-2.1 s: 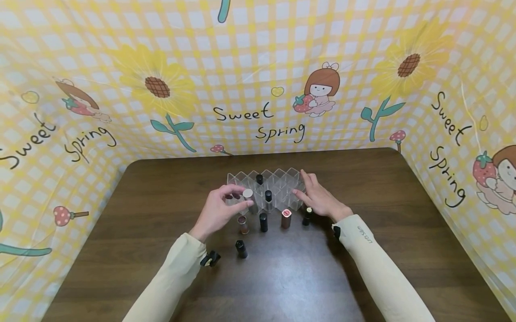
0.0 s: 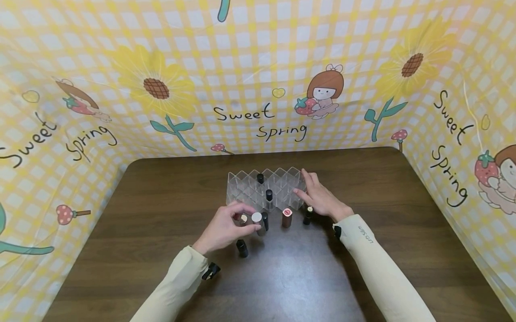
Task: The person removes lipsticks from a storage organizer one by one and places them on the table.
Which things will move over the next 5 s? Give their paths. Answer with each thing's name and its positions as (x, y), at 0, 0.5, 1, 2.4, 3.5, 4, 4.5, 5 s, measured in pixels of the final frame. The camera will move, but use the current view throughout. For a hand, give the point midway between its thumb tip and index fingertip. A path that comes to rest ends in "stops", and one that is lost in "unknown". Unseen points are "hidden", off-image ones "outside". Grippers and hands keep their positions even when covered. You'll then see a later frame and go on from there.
silver lipstick with white top: (258, 222) (260, 228) (262, 234) (263, 238) stops
left hand: (250, 221) (253, 228) (254, 232) (256, 237) stops

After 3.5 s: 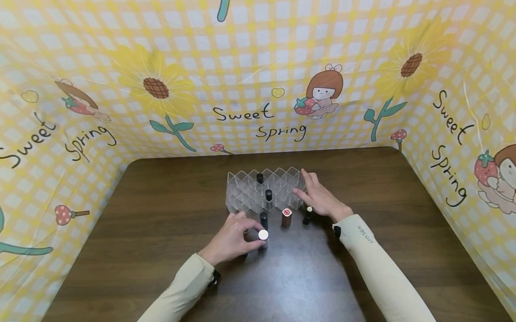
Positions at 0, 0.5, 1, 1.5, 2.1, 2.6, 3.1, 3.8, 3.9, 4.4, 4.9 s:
left hand: (255, 238) (255, 238) (256, 239) (254, 238) (255, 239) (254, 232) (247, 216) (235, 191) (233, 187) (232, 169) (239, 170)

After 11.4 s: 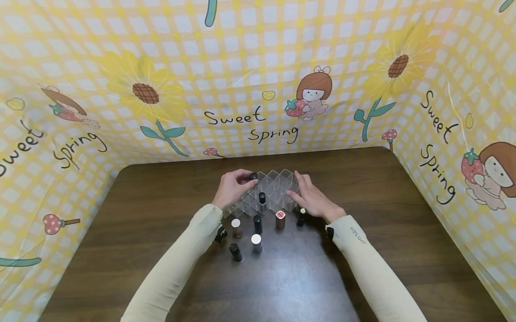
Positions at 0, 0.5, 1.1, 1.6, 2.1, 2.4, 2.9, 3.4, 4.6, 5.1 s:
black lipstick: (255, 179) (255, 180) (255, 179) (254, 178) (253, 176) (252, 176) (252, 176) (252, 179) (259, 184) (264, 190)
left hand: (247, 178) (247, 179) (248, 178) (247, 177) (246, 173) (245, 171) (245, 171) (244, 174) (252, 181) (257, 188)

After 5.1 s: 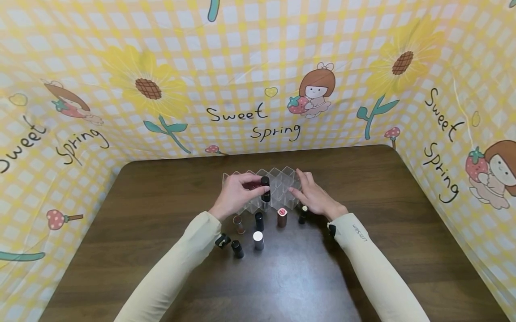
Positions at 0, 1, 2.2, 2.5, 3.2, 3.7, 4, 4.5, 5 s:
black lipstick: (266, 188) (273, 199) (277, 216) (279, 220) (281, 226) (283, 230) (284, 231) (284, 234) (285, 236)
left hand: (259, 186) (266, 197) (270, 215) (272, 219) (275, 224) (277, 228) (278, 230) stops

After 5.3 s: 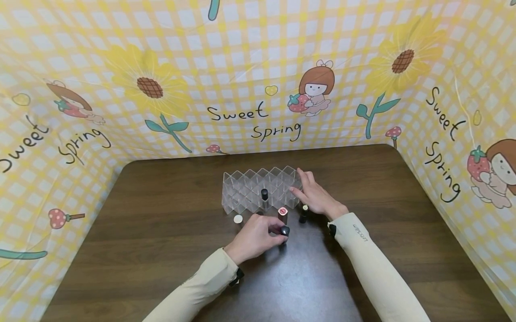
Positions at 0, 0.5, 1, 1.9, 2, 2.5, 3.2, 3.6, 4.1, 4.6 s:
left hand: (279, 234) (279, 234) (279, 234) (278, 234) (278, 234) (277, 234) (277, 232) (278, 229) (272, 212) (256, 191)

